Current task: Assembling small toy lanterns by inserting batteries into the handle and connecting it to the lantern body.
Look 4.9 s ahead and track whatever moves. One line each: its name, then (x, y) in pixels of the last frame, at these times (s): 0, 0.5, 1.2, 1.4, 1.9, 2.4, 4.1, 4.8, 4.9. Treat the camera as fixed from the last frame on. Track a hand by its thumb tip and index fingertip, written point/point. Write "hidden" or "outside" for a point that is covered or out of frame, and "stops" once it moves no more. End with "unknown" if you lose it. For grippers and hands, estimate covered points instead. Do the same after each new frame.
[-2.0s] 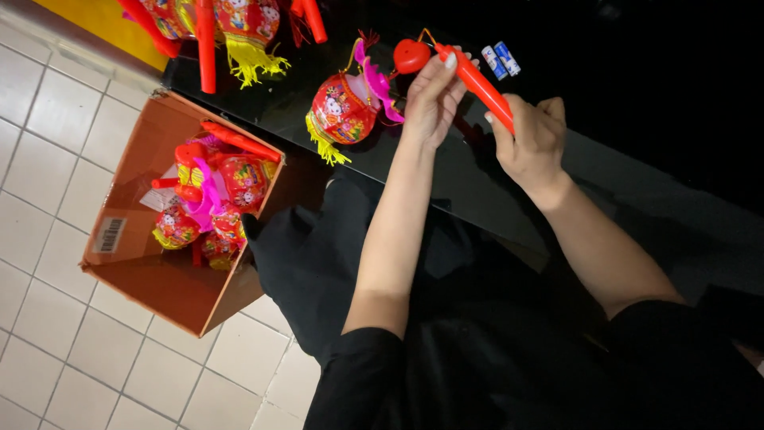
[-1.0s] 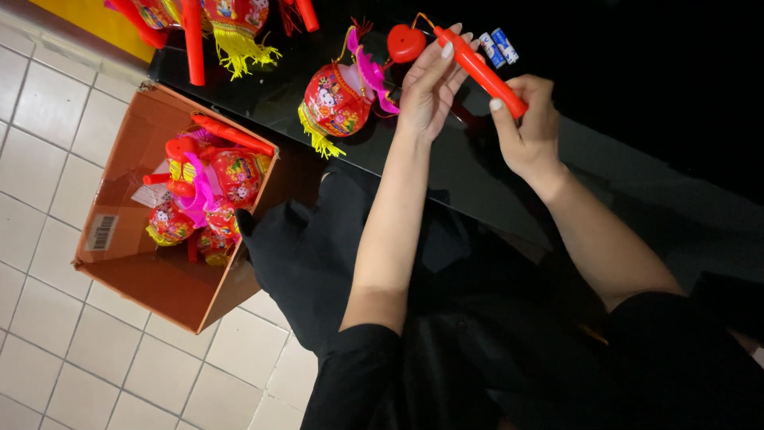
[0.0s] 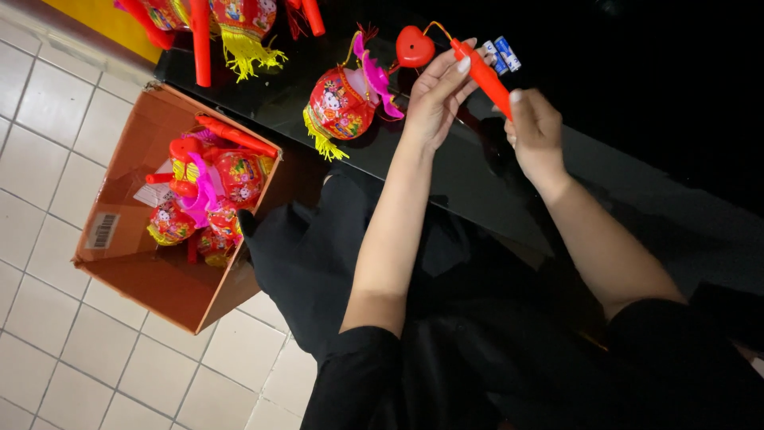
red toy lantern with pink roof and yellow tassel: (344, 103) (343, 103) (285, 143) (236, 166) (158, 207) (171, 231) stops
red tube lantern handle: (489, 82) (485, 94) (329, 131) (261, 159) (157, 184) hidden hidden (178, 116) (178, 116)
red tube lantern handle: hidden hidden hidden hidden hidden hidden hidden (501, 98) (528, 118)
left hand: (466, 67)/(474, 42) (475, 117)/(466, 75) (260, 139)/(275, 127) (196, 172)/(213, 148) (165, 201)/(154, 223) (198, 142)/(106, 189) unknown
right hand: (518, 93)/(500, 110) (510, 101)/(492, 117) (369, 103)/(339, 96) (291, 128)/(280, 122) (196, 192)/(207, 187) (400, 44)/(415, 16) (448, 16)/outside (456, 60)/outside (466, 68)/outside

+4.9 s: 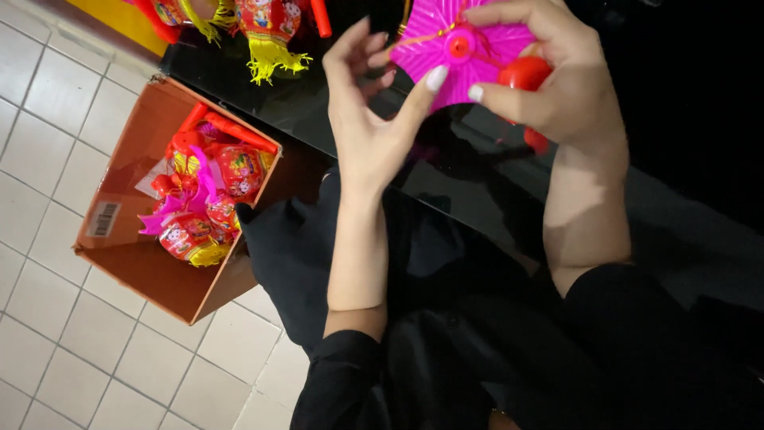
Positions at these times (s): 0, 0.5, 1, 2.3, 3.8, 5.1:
red toy lantern with pink roof and yellow tassel: (460, 50) (488, 53) (488, 61) (496, 83) (464, 61) (471, 37)
red tube lantern handle: (535, 136) (523, 115) (510, 120) (533, 135) (502, 113) (500, 87)
left hand: (439, 78)/(377, 33) (403, 63)/(388, 41) (413, 56)/(403, 56) (425, 61)/(430, 60) (498, 122)/(440, 42) (457, 116)/(427, 81)
right hand: (477, 85)/(477, 18) (510, 79)/(502, 31) (509, 85)/(504, 36) (542, 97)/(525, 31) (511, 27)/(529, 60) (541, 4)/(559, 17)

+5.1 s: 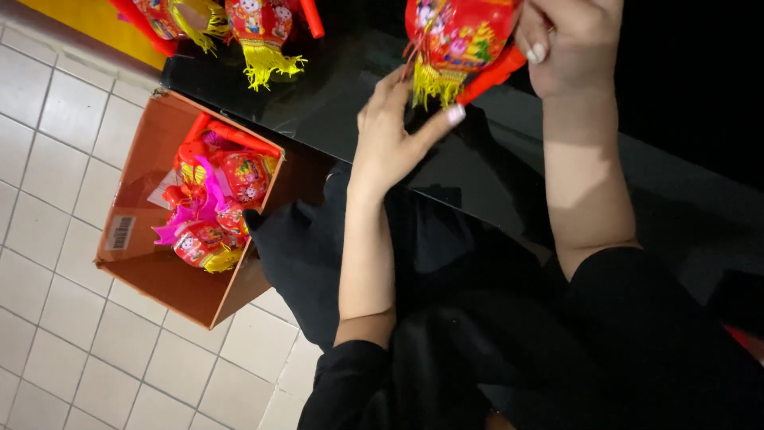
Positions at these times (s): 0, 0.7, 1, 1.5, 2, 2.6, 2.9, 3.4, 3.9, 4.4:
red toy lantern with pink roof and yellow tassel: (460, 26) (386, 47) (380, 63) (383, 86) (384, 82) (389, 83) (388, 82) (408, 84) (399, 97) (402, 127)
red tube lantern handle: (493, 75) (504, 64) (494, 87) (485, 86) (485, 77) (483, 73) (476, 76) (474, 82) (480, 81) (472, 119)
left hand: (450, 108)/(418, 75) (399, 62)/(363, 13) (393, 72)/(362, 43) (374, 106)/(364, 75) (374, 100)/(365, 75) (382, 101)/(366, 73) (381, 102)/(366, 73) (408, 110)/(383, 72) (418, 134)/(372, 77) (404, 152)/(359, 109)
right hand: outside (464, 62)/(460, 25) (492, 65)/(472, 57) (481, 78)/(476, 58) (478, 79)/(486, 57) (490, 73)/(471, 98) (484, 76)/(470, 106) (480, 82)/(469, 109) (465, 94)/(468, 78) (460, 127)/(461, 102)

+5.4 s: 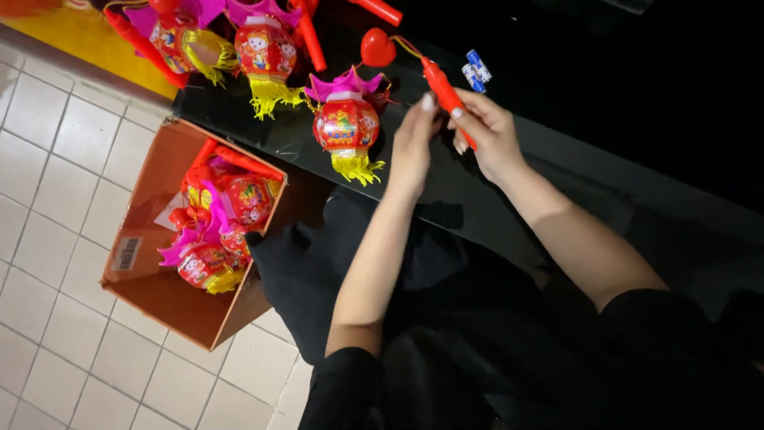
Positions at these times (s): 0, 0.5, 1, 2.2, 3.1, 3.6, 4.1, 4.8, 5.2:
red tube lantern handle: (450, 103) (452, 110) (444, 108) (445, 110) (450, 93) (422, 94) (439, 99) (451, 111) (448, 108)
left hand: (429, 102)/(433, 92) (424, 96)/(430, 75) (401, 91)/(406, 76) (404, 92)/(406, 82) (402, 89)/(403, 81) (431, 90)/(432, 85) (451, 103)/(448, 84) (464, 121)/(457, 96) (463, 118)/(457, 95)
right hand: (453, 111)/(448, 90) (458, 114)/(458, 109) (461, 121)/(465, 119) (458, 118)/(461, 92) (460, 116)/(468, 91) (469, 75)/(469, 61) (458, 70)/(455, 61) (476, 59)/(478, 48) (476, 63)/(485, 43)

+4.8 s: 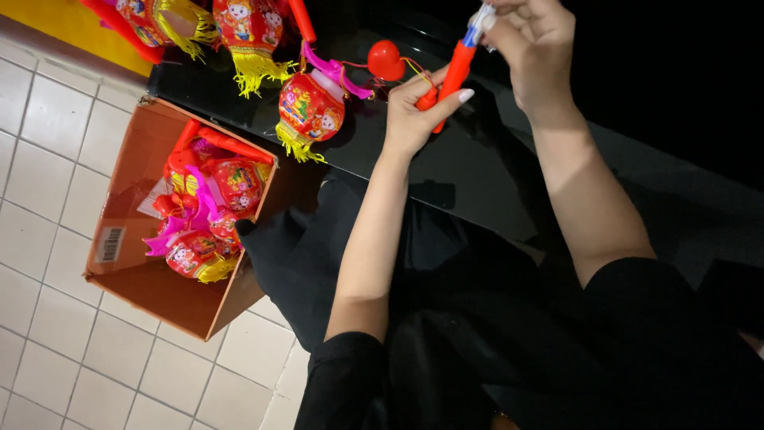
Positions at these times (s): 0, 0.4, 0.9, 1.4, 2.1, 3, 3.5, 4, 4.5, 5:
red tube lantern handle: (452, 82) (450, 79) (451, 78) (452, 76) (457, 83) (430, 60) (453, 41) (440, 63) stops
blue and white AA battery: (480, 31) (480, 31) (491, 14) (482, 31) (472, 42) hidden hidden hidden hidden hidden
left hand: (466, 94)/(459, 66) (465, 90)/(459, 65) (465, 87)/(459, 63) (466, 89)/(458, 59) (471, 94)/(467, 67) (423, 57)/(427, 60) (392, 33)/(393, 9) (393, 40)/(396, 22) (396, 40)/(397, 34) (402, 44)/(410, 19)
right hand: (481, 22)/(484, 10) (478, 30)/(488, 6) (487, 21)/(485, 15) (494, 28)/(479, 17) (472, 33)/(465, 23) (441, 79)/(433, 42) (462, 58)/(458, 29) (445, 80)/(440, 53) (439, 82)/(435, 60) (446, 80)/(443, 57)

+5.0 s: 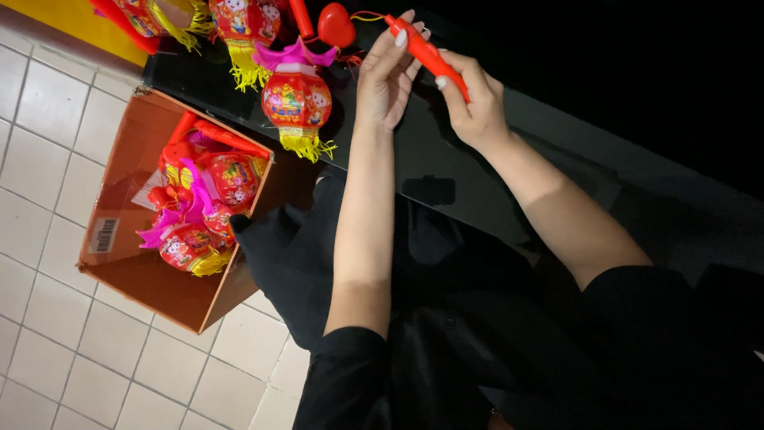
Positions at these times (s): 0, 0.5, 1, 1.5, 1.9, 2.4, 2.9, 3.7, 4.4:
red tube lantern handle: (437, 64) (439, 62) (440, 60) (444, 67) (440, 65) (443, 71) stops
left hand: (402, 41)/(410, 15) (414, 42)/(419, 15) (422, 45)/(422, 20) (429, 48)/(431, 20) (430, 50)/(428, 29) (430, 51)/(435, 22) (423, 52)/(430, 29) (430, 53)/(429, 36) (424, 35)/(433, 30)
right hand: (445, 79)/(443, 55) (436, 77)/(449, 74) (437, 73)/(448, 70) (453, 58)/(450, 69) (438, 72)/(439, 66) (443, 68)/(439, 71) (447, 66)/(431, 78) (439, 67)/(432, 89) (434, 56)/(425, 72)

